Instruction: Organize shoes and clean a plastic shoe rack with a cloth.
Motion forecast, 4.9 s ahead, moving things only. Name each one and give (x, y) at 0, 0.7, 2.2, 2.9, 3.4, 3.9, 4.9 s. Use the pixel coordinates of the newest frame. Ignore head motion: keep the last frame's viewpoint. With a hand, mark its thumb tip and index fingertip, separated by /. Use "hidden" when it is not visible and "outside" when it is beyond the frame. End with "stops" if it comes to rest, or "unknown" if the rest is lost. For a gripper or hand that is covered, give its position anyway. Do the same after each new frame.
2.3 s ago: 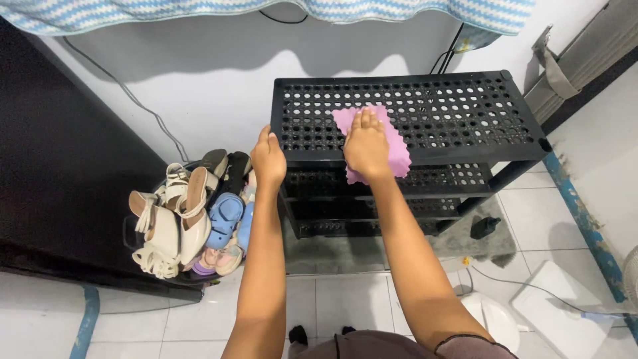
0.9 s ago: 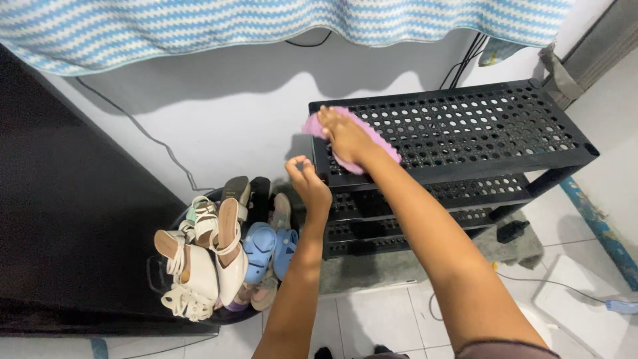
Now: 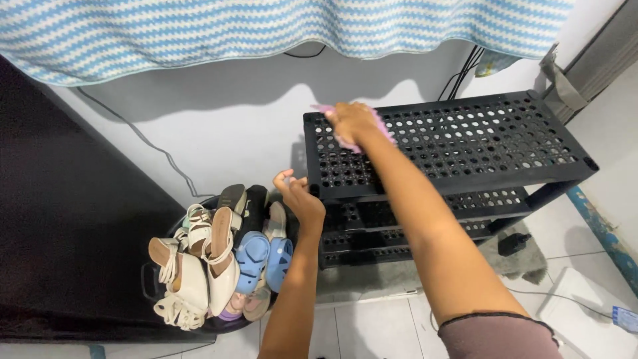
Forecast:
pink cleaning cloth: (359, 127) (339, 151) (486, 136) (456, 147) (468, 128) (465, 139) (457, 116)
left hand: (292, 180)/(292, 170) (295, 180)/(294, 170) (392, 163)/(384, 149) (428, 148)/(399, 133) (423, 145)/(401, 130) stops
right hand: (326, 112)/(336, 115) (297, 151)/(308, 127) (527, 118)/(497, 98) (420, 140)/(415, 118) (444, 114)/(453, 95) (432, 130)/(433, 108) (433, 93)/(444, 113)

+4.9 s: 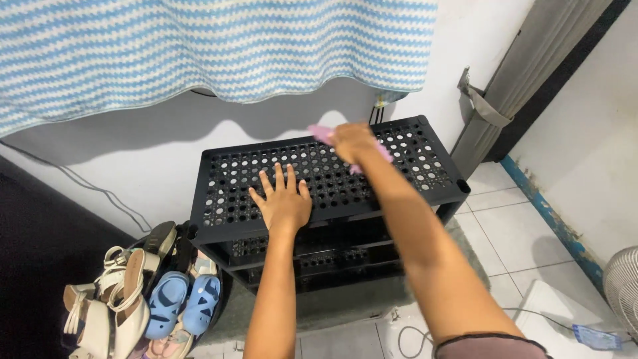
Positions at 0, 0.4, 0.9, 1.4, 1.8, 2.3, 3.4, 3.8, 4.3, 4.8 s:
pink cleaning cloth: (349, 146) (395, 155) (410, 153) (436, 154) (420, 128) (447, 172) (373, 193) (365, 207) (254, 225) (236, 228)
left hand: (302, 184)/(288, 166) (308, 178)/(291, 162) (363, 172)/(355, 152) (362, 173)/(355, 153) (363, 169)/(356, 149) (361, 169)/(354, 150) (313, 177)/(309, 159) (214, 203)/(200, 212) (197, 217)/(197, 203) (190, 231)/(213, 228)
right hand: (315, 127)/(342, 142) (387, 148)/(403, 127) (397, 139)/(416, 119) (440, 146)/(449, 162) (419, 118)/(422, 130) (452, 169)/(457, 173) (380, 193)/(380, 177) (353, 207)/(355, 193) (222, 227)/(228, 215) (237, 225)/(243, 214)

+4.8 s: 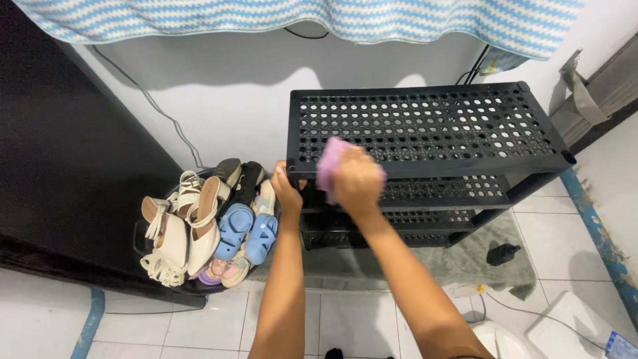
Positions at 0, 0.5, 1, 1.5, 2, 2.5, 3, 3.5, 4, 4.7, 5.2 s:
pink cleaning cloth: (337, 168) (318, 172) (308, 196) (307, 183) (295, 191) (290, 187) (359, 193) (323, 189) (419, 196) (312, 190) (305, 196)
left hand: (277, 166)/(295, 167) (286, 173)/(297, 157) (252, 172)/(280, 165) (274, 182)/(293, 179) (284, 179)/(287, 171) (286, 180)/(289, 178) (291, 191)/(271, 181) (297, 188)/(298, 184) (296, 189)/(301, 190) (292, 191)/(298, 189) (291, 192)/(297, 191)
right hand: (339, 165)/(346, 155) (265, 168)/(282, 142) (278, 196)/(285, 185) (281, 202)/(275, 192) (308, 181)/(299, 178) (293, 184)/(293, 185) (381, 187)/(378, 182) (308, 198)/(310, 182) (413, 190)/(429, 174) (309, 183)/(317, 185) (298, 188)/(299, 171)

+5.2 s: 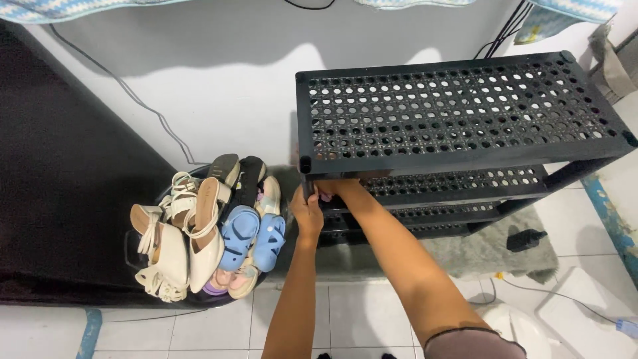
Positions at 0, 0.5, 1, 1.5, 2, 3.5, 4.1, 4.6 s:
pink cleaning cloth: (325, 194) (348, 196) (372, 198) (397, 200) (416, 183) (489, 183) (491, 177) (502, 176)
left hand: (314, 194)/(317, 191) (315, 192)/(318, 189) (315, 191)/(317, 186) (338, 201)/(319, 201) (379, 176)/(357, 164) (379, 176)/(366, 160) (461, 161)/(447, 146) (462, 167)/(446, 158)
right hand: (317, 187)/(316, 166) (327, 164)/(335, 160) (353, 164)/(357, 163) (379, 199)/(384, 178) (413, 187)/(411, 169) (490, 185)/(502, 167) (474, 170)/(510, 158) (471, 166)/(523, 138)

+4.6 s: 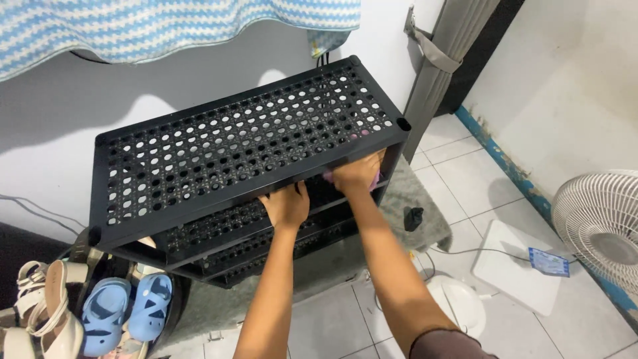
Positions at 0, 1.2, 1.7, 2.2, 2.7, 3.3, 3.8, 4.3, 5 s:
pink cleaning cloth: (354, 177) hidden (327, 177) (371, 190) (400, 147) (395, 171) (363, 79) (369, 71) (379, 57)
left hand: (301, 181)/(292, 174) (306, 178)/(294, 169) (294, 172)/(281, 161) (295, 170)/(281, 162) (383, 149)/(385, 143) (394, 140)/(393, 129) (358, 159)/(345, 147) (354, 167)/(344, 156) (363, 166)/(353, 148)
right hand: (324, 174)/(361, 137) (305, 163)/(302, 140) (302, 183)/(300, 168) (381, 181)/(363, 180) (393, 140)/(398, 125) (402, 142)/(388, 144) (379, 90)/(364, 86) (367, 64)/(345, 80) (402, 65)/(368, 54)

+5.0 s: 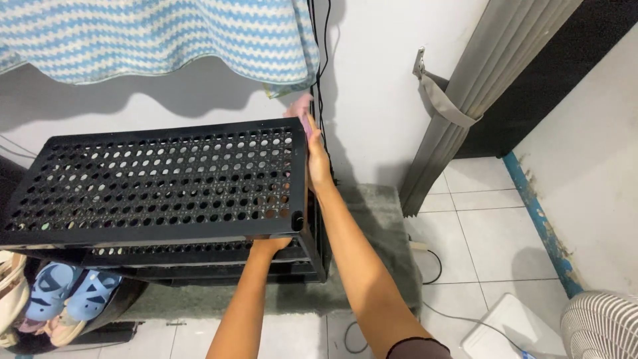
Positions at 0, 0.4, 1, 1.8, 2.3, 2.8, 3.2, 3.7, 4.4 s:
pink cleaning cloth: (302, 113) (342, 161) (314, 198) (330, 241) (271, 317) (250, 271) (201, 278) (161, 270) (161, 267)
left hand: (298, 215)/(293, 193) (297, 213)/(291, 189) (300, 215)/(296, 192) (283, 211)/(278, 199) (159, 313)/(163, 300) (111, 285)/(78, 286) (110, 269)/(104, 261) (123, 264)/(121, 254) (98, 274)/(109, 260)
right hand: (320, 129)/(300, 105) (371, 149)/(351, 140) (313, 214)/(318, 188) (379, 245)/(345, 214) (290, 327)/(286, 287) (228, 278)/(244, 260) (169, 276)/(184, 255) (132, 271)/(134, 258) (133, 266)/(132, 243)

